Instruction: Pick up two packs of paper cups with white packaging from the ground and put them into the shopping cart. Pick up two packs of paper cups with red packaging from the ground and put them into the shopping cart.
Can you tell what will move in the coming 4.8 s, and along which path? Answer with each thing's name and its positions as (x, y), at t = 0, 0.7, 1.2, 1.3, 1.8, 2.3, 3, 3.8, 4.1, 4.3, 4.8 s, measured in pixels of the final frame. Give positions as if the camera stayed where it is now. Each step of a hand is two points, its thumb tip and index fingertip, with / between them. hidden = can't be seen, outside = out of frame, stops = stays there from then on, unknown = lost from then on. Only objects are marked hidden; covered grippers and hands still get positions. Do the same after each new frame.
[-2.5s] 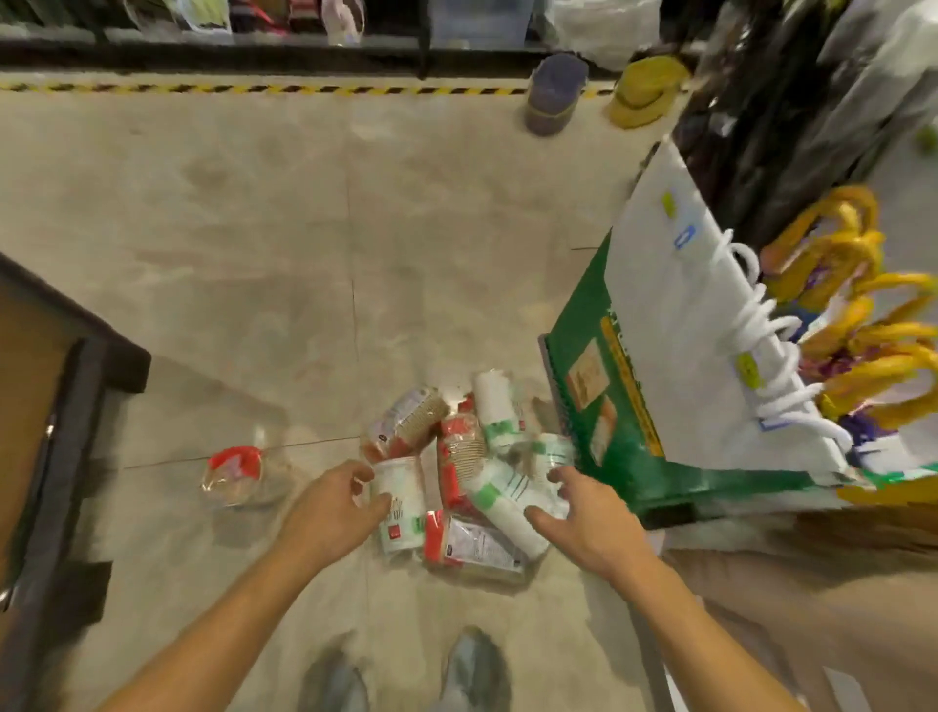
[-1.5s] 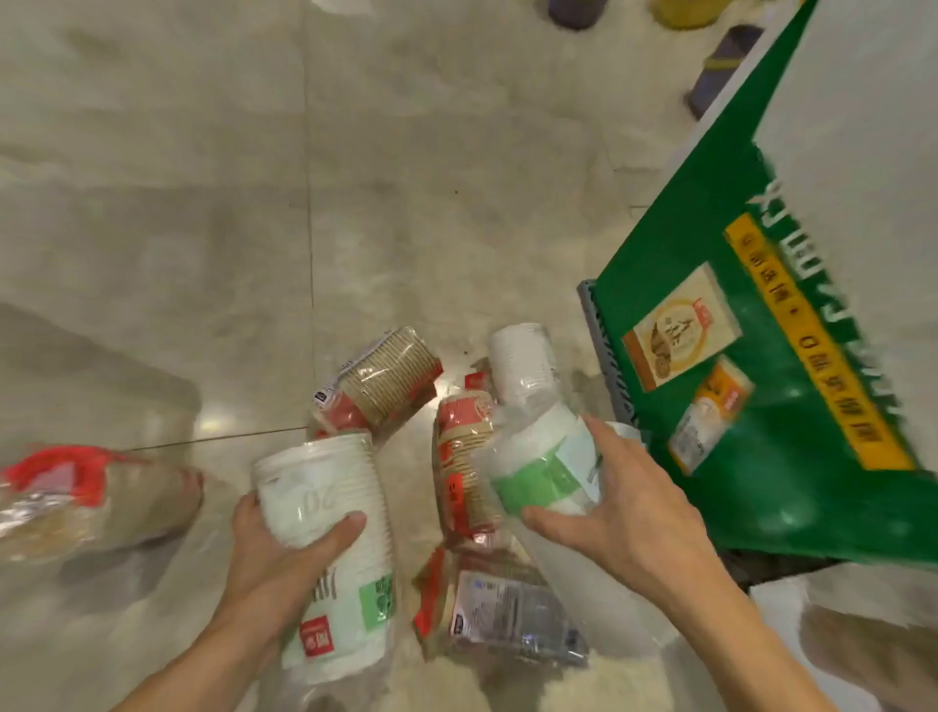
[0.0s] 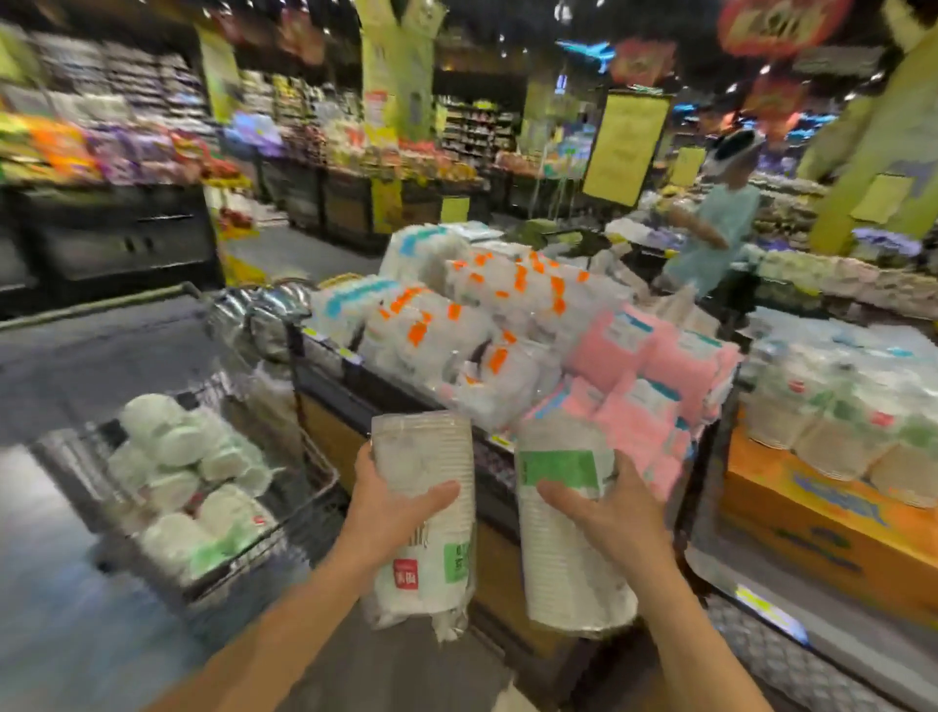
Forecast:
white pack of paper cups: (422, 514) (178, 458) (202, 480) (206, 492) (210, 512) stops
white pack of paper cups: (572, 526) (278, 395) (258, 447) (259, 460) (277, 495) stops
left hand: (458, 488)/(389, 438) (192, 416)/(120, 424) (216, 431)/(155, 465) (216, 445)/(164, 477) (220, 462)/(167, 490) (194, 408)/(172, 407) (330, 290)/(335, 277) outside unknown
right hand: (540, 488)/(584, 455) (246, 383)/(281, 368) (227, 434)/(265, 418) (232, 448)/(270, 429) (251, 485)/(287, 463) (228, 401)/(243, 400) (352, 291)/(371, 291) unknown

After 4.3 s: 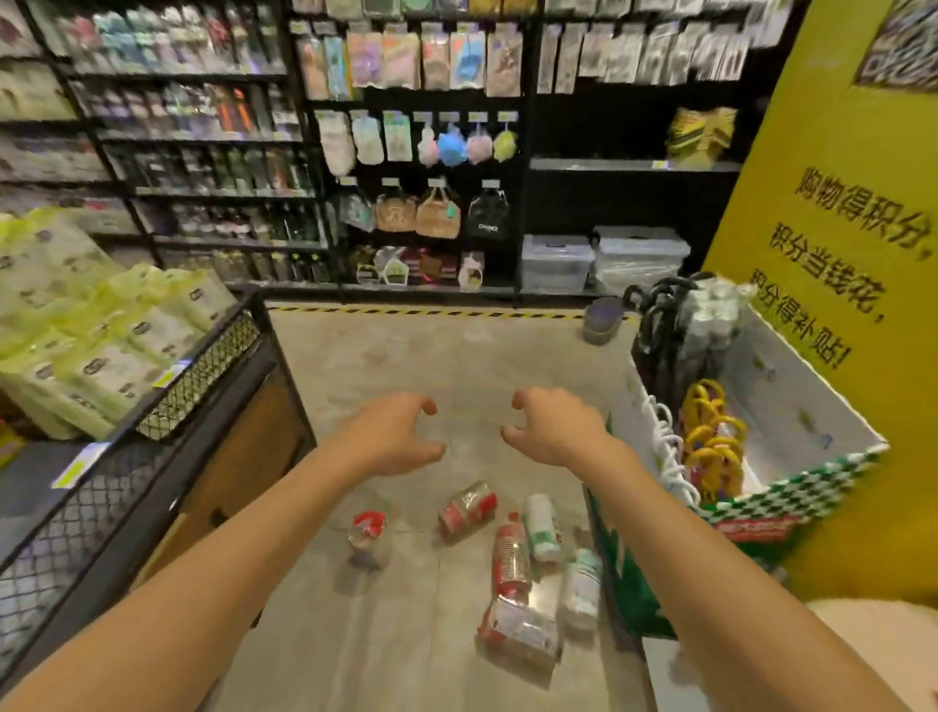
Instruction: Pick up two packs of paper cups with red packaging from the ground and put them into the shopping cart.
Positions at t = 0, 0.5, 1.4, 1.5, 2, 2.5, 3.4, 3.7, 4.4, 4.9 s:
red pack of brown paper cups: (510, 558) (510, 558) (510, 558) (513, 558) (512, 512) (555, 387) outside hidden hidden hidden
red pack of brown paper cups: (519, 633) (519, 633) (519, 633) (522, 629) (530, 581) (631, 479) hidden hidden hidden hidden
left hand: (448, 442)/(437, 402) (479, 400)/(481, 386) (501, 554)/(524, 557) (505, 562)/(529, 567) (505, 529)/(518, 497) (550, 404)/(571, 369) outside unknown
right hand: (502, 423)/(519, 410) (532, 415)/(551, 416) (509, 628)/(516, 613) (518, 617)/(516, 607) (511, 571)/(540, 572) (596, 448)/(660, 465) unknown

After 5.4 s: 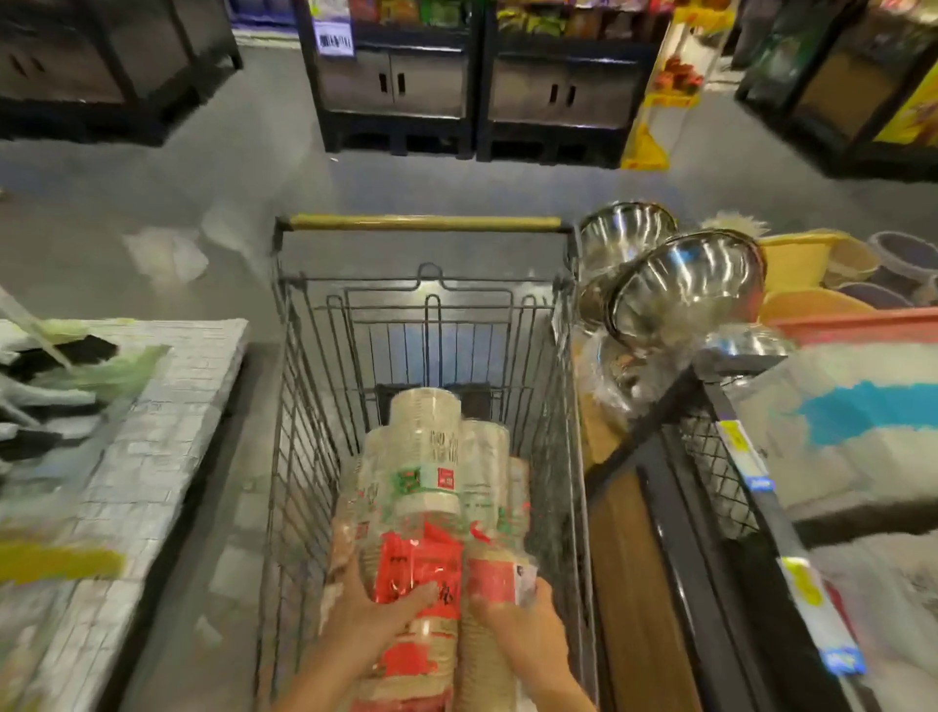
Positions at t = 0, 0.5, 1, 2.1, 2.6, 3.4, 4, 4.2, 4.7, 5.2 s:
red pack of brown paper cups: (412, 624) (425, 625) (446, 585) stops
left hand: (449, 593)/(372, 529) (464, 566)/(410, 535) (555, 554)/(553, 467) unknown
right hand: (466, 592)/(515, 580) (468, 585)/(502, 590) (630, 569)/(675, 544) unknown

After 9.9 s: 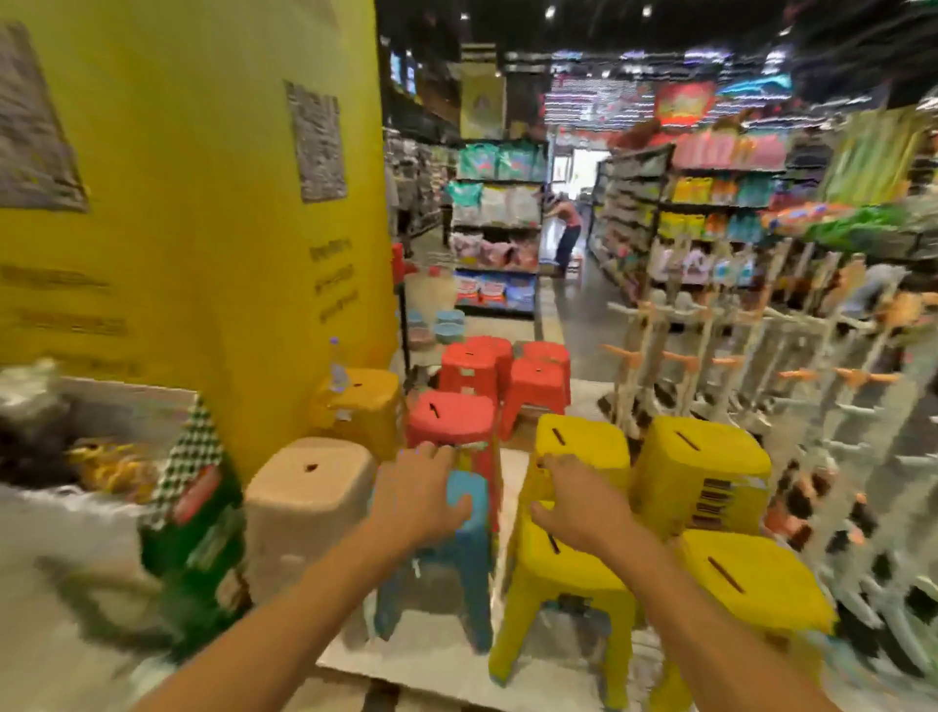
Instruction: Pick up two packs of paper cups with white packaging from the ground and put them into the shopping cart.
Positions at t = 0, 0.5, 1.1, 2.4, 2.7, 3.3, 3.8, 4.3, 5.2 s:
white pack of paper cups: hidden (152, 689) (152, 689) (142, 690) (139, 688) outside outside outside hidden
left hand: (462, 493)/(444, 464) (104, 496)/(87, 499) outside (47, 697)/outside (47, 706)/outside outside outside unknown
right hand: (514, 500)/(529, 467) (176, 474)/(185, 458) outside (109, 702)/(155, 655) (112, 691)/(151, 654) outside outside unknown

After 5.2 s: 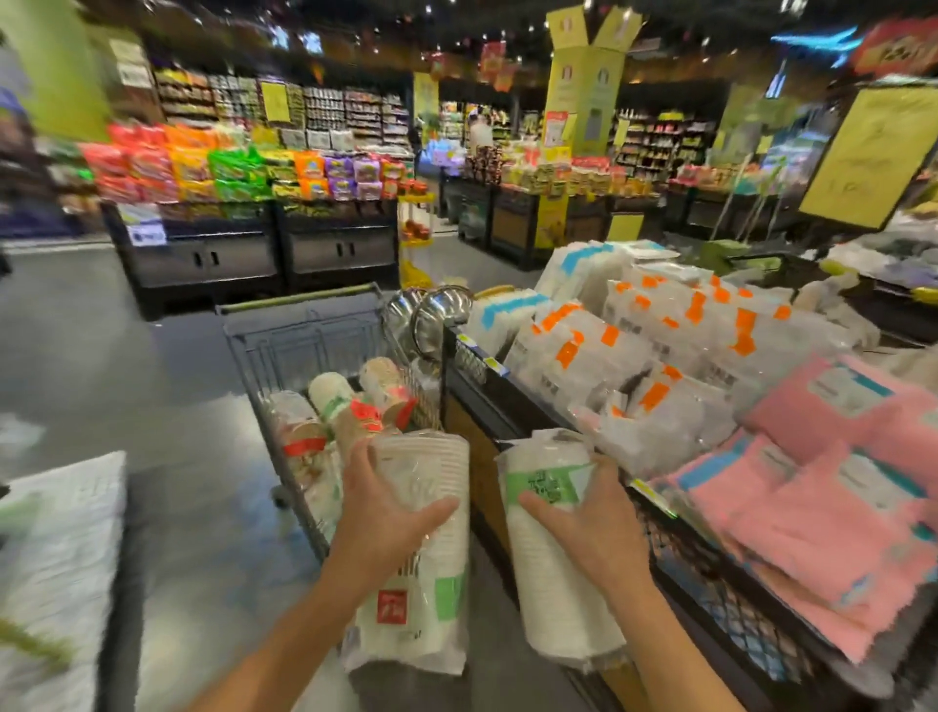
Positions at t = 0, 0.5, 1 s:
white pack of paper cups: (413, 548) (320, 442) (305, 412)
white pack of paper cups: (561, 548) (443, 415) (408, 389)
left hand: (458, 501)/(377, 428) (341, 404)/(280, 379) (325, 385)/(279, 373)
right hand: (518, 495)/(574, 468) (410, 386)/(446, 370) (380, 370)/(414, 363)

